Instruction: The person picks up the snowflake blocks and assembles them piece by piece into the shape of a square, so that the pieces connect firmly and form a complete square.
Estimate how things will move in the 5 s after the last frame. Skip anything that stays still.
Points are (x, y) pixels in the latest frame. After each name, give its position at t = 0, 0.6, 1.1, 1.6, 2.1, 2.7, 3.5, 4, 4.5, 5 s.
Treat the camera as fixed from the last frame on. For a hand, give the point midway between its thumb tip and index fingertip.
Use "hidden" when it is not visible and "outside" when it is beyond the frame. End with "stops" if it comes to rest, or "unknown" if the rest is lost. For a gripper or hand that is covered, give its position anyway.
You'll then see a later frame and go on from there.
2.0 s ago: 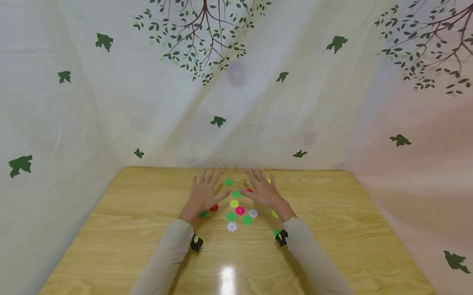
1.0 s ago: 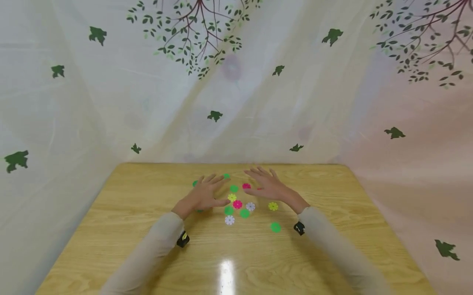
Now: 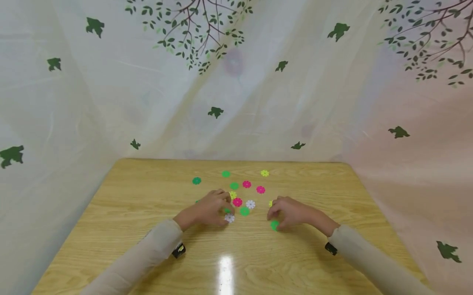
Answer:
white snowflake block: (230, 218) (230, 218) (235, 197) (239, 174) (240, 169) (239, 170) (223, 163) (222, 164) (224, 165) (229, 169)
green snowflake block: (275, 225) (269, 218) (264, 190) (248, 169) (247, 165) (245, 166) (229, 160) (228, 160) (229, 160) (235, 165)
white snowflake block: (251, 204) (251, 204) (251, 204) (251, 204) (251, 204) (251, 204) (251, 204) (249, 205) (246, 184) (247, 161)
left hand: (232, 219) (232, 219) (237, 196) (239, 170) (239, 166) (239, 166) (222, 161) (222, 161) (224, 163) (229, 166)
right hand: (274, 225) (269, 221) (263, 190) (249, 168) (249, 164) (248, 165) (247, 190) (251, 206) (247, 183) (249, 160)

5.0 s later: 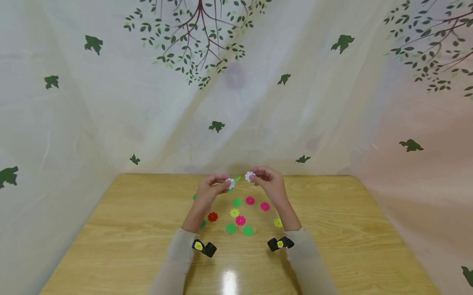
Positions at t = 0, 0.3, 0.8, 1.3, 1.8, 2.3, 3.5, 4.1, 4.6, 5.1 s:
white snowflake block: (231, 184) (231, 184) (229, 182) (228, 182) (228, 184) (226, 184) hidden (218, 191) hidden hidden
white snowflake block: (250, 176) (247, 177) (244, 178) (242, 178) (242, 182) (239, 180) (226, 179) (225, 179) (228, 181) (230, 183)
pink snowflake block: (240, 220) (240, 220) (240, 220) (240, 220) (240, 220) (240, 220) (240, 220) (242, 218) (242, 180) (239, 177)
right hand: (251, 174) (248, 175) (246, 175) (245, 175) (244, 179) (242, 177) (242, 221) (245, 216) (243, 180) (241, 177)

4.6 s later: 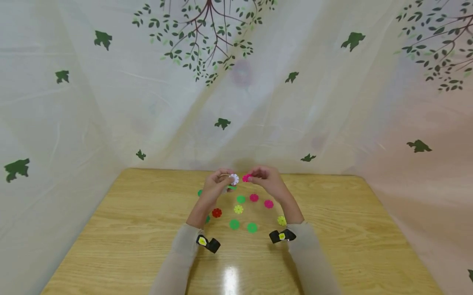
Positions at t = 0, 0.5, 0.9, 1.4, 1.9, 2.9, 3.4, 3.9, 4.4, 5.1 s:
pink snowflake block: (247, 178) (244, 175) (243, 177) (245, 177) (245, 177) (238, 171) (234, 169) (235, 171) (237, 175) (241, 178)
yellow snowflake block: (282, 220) (282, 220) (282, 220) (282, 220) (282, 220) (282, 220) (282, 220) (280, 221) (256, 181) (248, 176)
right hand: (248, 178) (246, 174) (245, 176) (246, 175) (248, 175) (262, 182) (286, 216) (282, 220) (259, 179) (250, 173)

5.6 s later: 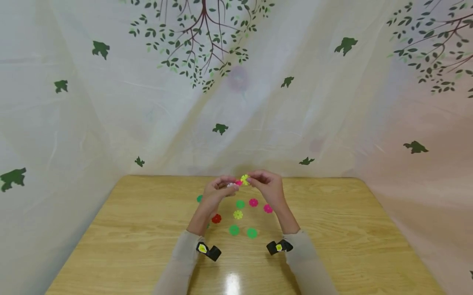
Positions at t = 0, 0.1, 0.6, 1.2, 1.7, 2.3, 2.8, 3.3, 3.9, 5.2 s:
white snowflake block: (231, 185) (231, 185) (238, 188) (235, 196) (231, 192) (228, 192) (231, 192) (233, 193) stops
pink snowflake block: (239, 183) (238, 183) (244, 184) (238, 184) (232, 185) (229, 184) (231, 185) (233, 185) hidden (237, 186)
yellow snowflake block: (245, 179) (243, 181) (249, 180) (241, 181) (233, 177) (230, 177) (231, 176) (233, 178) (234, 176) (238, 178)
pink snowflake block: (268, 208) (268, 208) (268, 208) (268, 208) (268, 208) (268, 208) (269, 210) (267, 204) (249, 178) (248, 178)
left hand: (237, 183) (237, 183) (244, 184) (240, 181) (234, 178) (231, 177) (232, 178) (233, 179) stops
right hand: (248, 177) (248, 178) (251, 176) (250, 177) (265, 197) (270, 207) (271, 211) (269, 201) (250, 178) (250, 179)

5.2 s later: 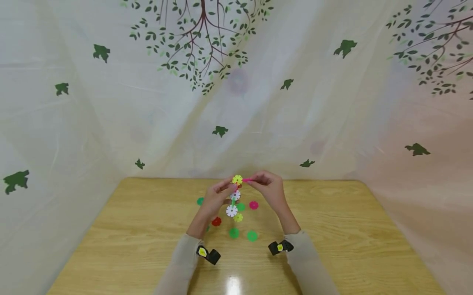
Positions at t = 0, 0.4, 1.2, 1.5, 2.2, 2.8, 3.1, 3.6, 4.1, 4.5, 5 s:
yellow snowflake block: (237, 180) (239, 181) (239, 183) (231, 183) stops
pink snowflake block: (248, 179) (248, 180) (248, 182) (240, 183) (235, 184) stops
pink snowflake block: (253, 205) (253, 205) (253, 205) (253, 205) (253, 205) (253, 204) (252, 198) (248, 181) (244, 181) stops
right hand: (250, 180) (250, 182) (249, 183) (244, 184) (249, 189) (254, 206) (253, 198) (247, 180) stops

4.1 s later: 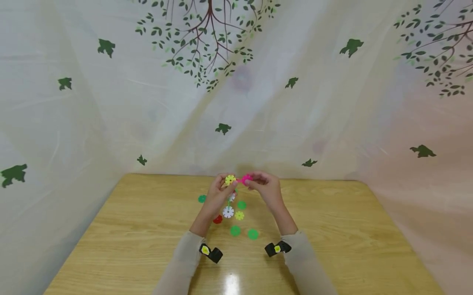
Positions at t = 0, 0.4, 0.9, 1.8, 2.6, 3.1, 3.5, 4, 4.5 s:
yellow snowflake block: (230, 179) (233, 181) (230, 181) (222, 185) (220, 185) (222, 185) stops
pink snowflake block: (239, 179) (241, 180) (239, 180) (229, 181) hidden hidden (231, 183) stops
pink snowflake block: (247, 179) (248, 180) (245, 181) (236, 183) (235, 182) (236, 183) (239, 185) stops
green snowflake block: (242, 205) (242, 205) (242, 205) (242, 205) (242, 205) (248, 203) (250, 183) stops
right hand: (247, 178) (248, 177) (246, 177) (245, 181) (242, 205) (249, 201) (252, 180) stops

